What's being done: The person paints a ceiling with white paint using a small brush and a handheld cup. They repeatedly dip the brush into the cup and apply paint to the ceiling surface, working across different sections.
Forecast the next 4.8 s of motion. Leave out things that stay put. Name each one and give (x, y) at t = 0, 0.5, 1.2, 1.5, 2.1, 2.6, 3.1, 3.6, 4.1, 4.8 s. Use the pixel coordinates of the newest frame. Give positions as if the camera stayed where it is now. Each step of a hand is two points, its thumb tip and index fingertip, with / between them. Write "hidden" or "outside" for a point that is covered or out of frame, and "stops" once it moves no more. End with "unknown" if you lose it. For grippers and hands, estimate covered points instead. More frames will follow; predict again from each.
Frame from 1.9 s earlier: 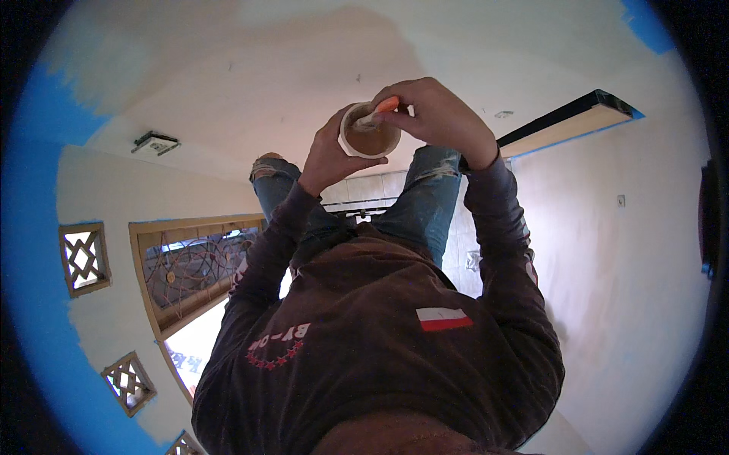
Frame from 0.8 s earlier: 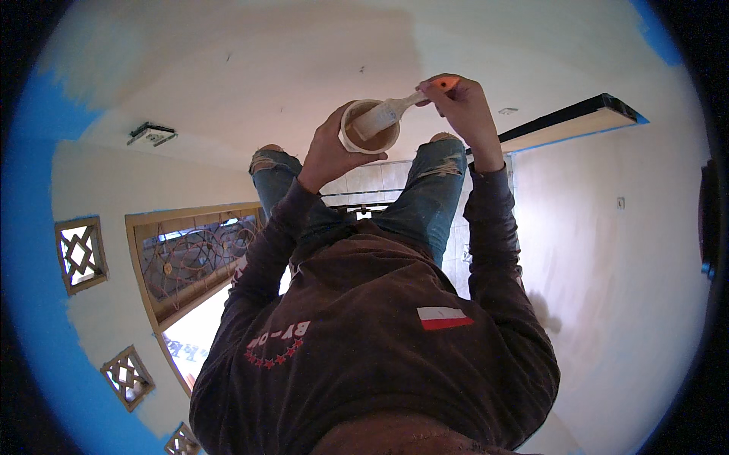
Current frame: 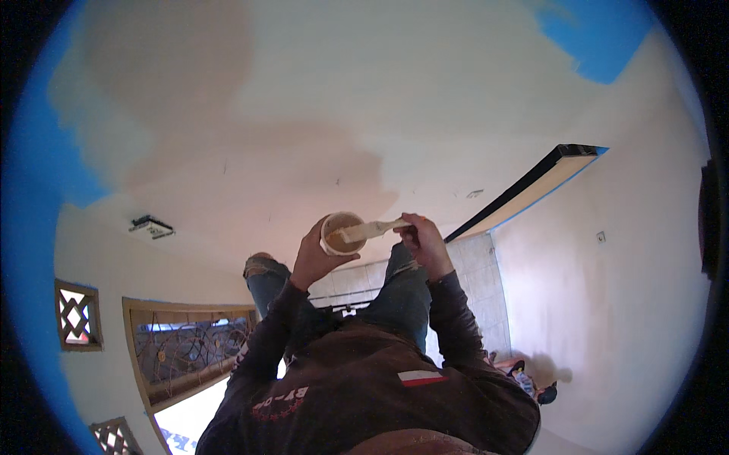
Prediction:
plastic paint cup: (343, 234) (340, 233) (336, 223) (328, 220) (311, 213) (305, 215) (297, 223) (304, 227) (298, 230) (305, 230)
paintbrush with orange-tipped handle: (380, 227) (379, 232) (380, 223) (371, 222) (357, 209) (353, 76) outside (500, 8) outside outside
left hand: (357, 256)/(339, 217) (357, 255)/(338, 217) (354, 244)/(333, 206) (346, 239)/(324, 205) (330, 229)/(307, 197) (322, 231)/(297, 202) (315, 237)/(292, 210) (321, 243)/(298, 214) (316, 247)/(292, 217) (322, 246)/(300, 218)
right hand: (407, 214)/(399, 219) (405, 226)/(397, 230) (400, 235)/(393, 234) (391, 233)/(386, 234) (381, 218)/(379, 223) (376, 95)/(371, 93) outside (520, 29)/(520, 23) outside (462, 13)/(462, 2)

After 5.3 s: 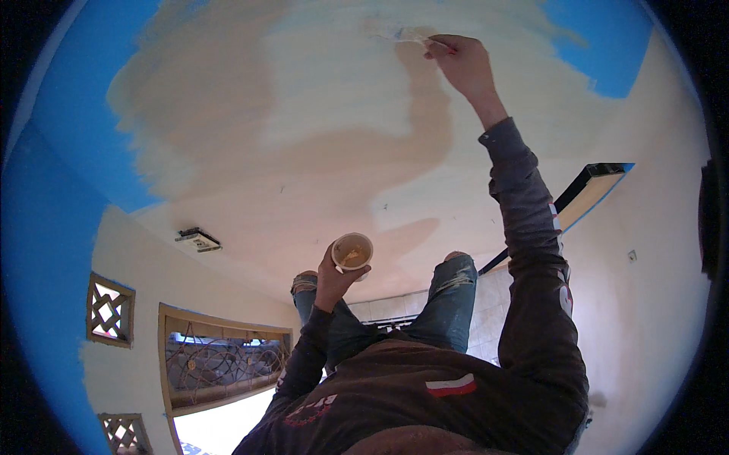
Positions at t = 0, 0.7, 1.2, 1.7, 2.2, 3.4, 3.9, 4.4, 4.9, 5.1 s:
plastic paint cup: (352, 253) (361, 252) (351, 257) (358, 257) (355, 258) (370, 258) stops
paintbrush with orange-tipped handle: (415, 38) (402, 26) (461, 33) (436, 24) (497, 40) (481, 20) (473, 18) (439, 7) (499, 31) (535, 39)
left hand: (369, 267)/(347, 241) (378, 268)/(358, 240) (367, 271)/(346, 246) (374, 273)/(354, 246) (371, 273)/(351, 247) (384, 277)/(366, 248) stops
right hand: (428, 41)/(429, 40) (433, 47)/(432, 34) (479, 50)/(477, 41) (462, 41)/(458, 36) (517, 53)/(510, 56) (510, 47)/(507, 32) (499, 50)/(490, 25) (464, 29)/(460, 15) (521, 44)/(516, 41) (546, 50)/(549, 46)

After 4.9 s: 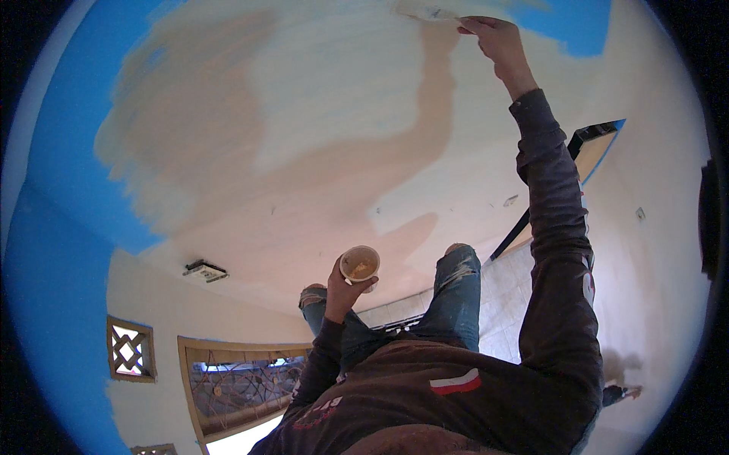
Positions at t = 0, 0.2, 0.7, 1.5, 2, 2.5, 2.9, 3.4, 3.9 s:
paintbrush with orange-tipped handle: (442, 16) (479, 15) (326, 48) (536, 38) (433, 29) (442, 27) (534, 35) (471, 7) (469, 7)
right hand: (465, 23)/(461, 22) (492, 22)/(496, 18) (344, 54)/(342, 45) (548, 51)/(548, 47) (439, 56)/(438, 46) (459, 33)/(460, 27) (542, 41)/(544, 38) (472, 24)/(471, 18) (490, 6)/(487, 1)

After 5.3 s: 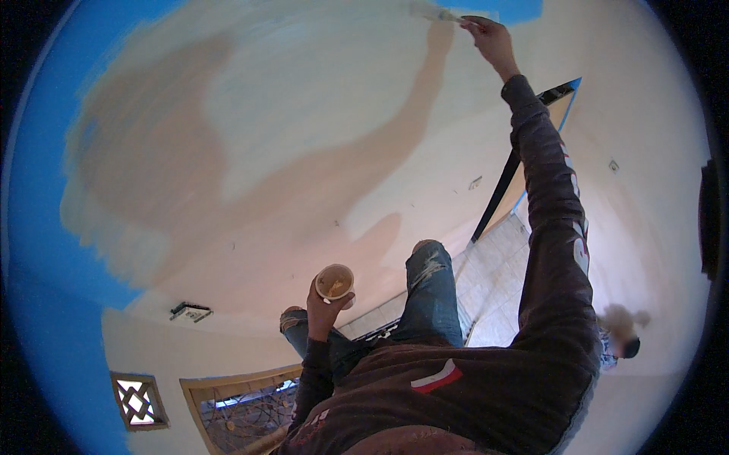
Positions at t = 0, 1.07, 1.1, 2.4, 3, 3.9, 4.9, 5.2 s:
plastic paint cup: hidden (339, 284) (339, 285) (349, 292) (351, 295) (350, 278) (300, 216) (314, 232)
paintbrush with orange-tipped handle: (447, 16) (385, 196) (382, 211) (394, 255) (381, 265) (395, 247) (292, 146) (305, 204)
right hand: (463, 22)/(462, 19) (408, 205)/(405, 205) (406, 218)/(403, 219) (415, 237)/(403, 246) (406, 244)/(393, 253) (421, 226)/(407, 237) (297, 110)/(297, 117) (303, 202)/(304, 194)

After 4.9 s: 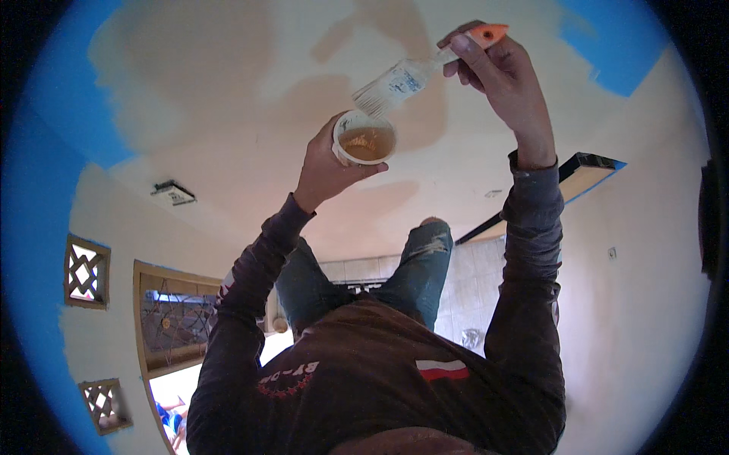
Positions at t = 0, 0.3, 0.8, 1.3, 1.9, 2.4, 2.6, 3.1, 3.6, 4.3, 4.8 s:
plastic paint cup: (364, 139) (372, 161) (382, 178) (382, 180) (380, 177) (375, 177) (373, 174) (369, 163) (335, 103) (301, 94) (307, 86)
paintbrush with orange-tipped handle: (424, 69) (395, 129) (381, 166) (381, 167) (400, 155) (412, 164) (412, 163) (410, 158) (397, 86) (365, 66) (381, 59)
left hand: (384, 169)/(360, 117) (388, 197)/(366, 134) (396, 214)/(381, 148) (395, 217)/(381, 153) (394, 209)/(377, 154) (388, 205)/(369, 155) (388, 202)/(368, 152) (387, 190)/(364, 146) (354, 114)/(334, 83) (318, 93)/(296, 75) (324, 85)/(311, 63)
right hand: (456, 42)/(441, 47) (397, 126)/(396, 119) (388, 176)/(381, 162) (384, 177)/(380, 164) (406, 147)/(407, 145) (441, 142)/(434, 152) (439, 147)/(435, 154) (436, 147)/(435, 154) (439, 78)/(429, 86) (408, 54)/(399, 66) (426, 51)/(414, 61)

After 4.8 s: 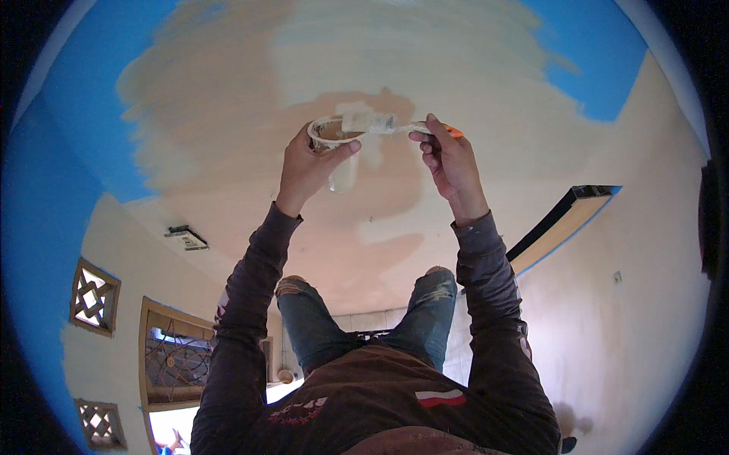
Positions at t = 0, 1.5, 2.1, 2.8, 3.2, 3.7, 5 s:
plastic paint cup: (337, 146) (294, 136) (327, 140) (311, 160) (296, 175) (282, 191) (320, 184)
paintbrush with orange-tipped handle: (398, 124) hidden outside outside hidden hidden (506, 0)
left hand: (353, 145)/(339, 125) (309, 131)/(291, 118) (343, 137)/(326, 124) (326, 157)/(310, 142) (308, 173)/(292, 158) (294, 186)/(278, 173) (333, 182)/(318, 166)
right hand: (433, 116)/(423, 125) outside outside outside outside outside (524, 20)/(516, 5)

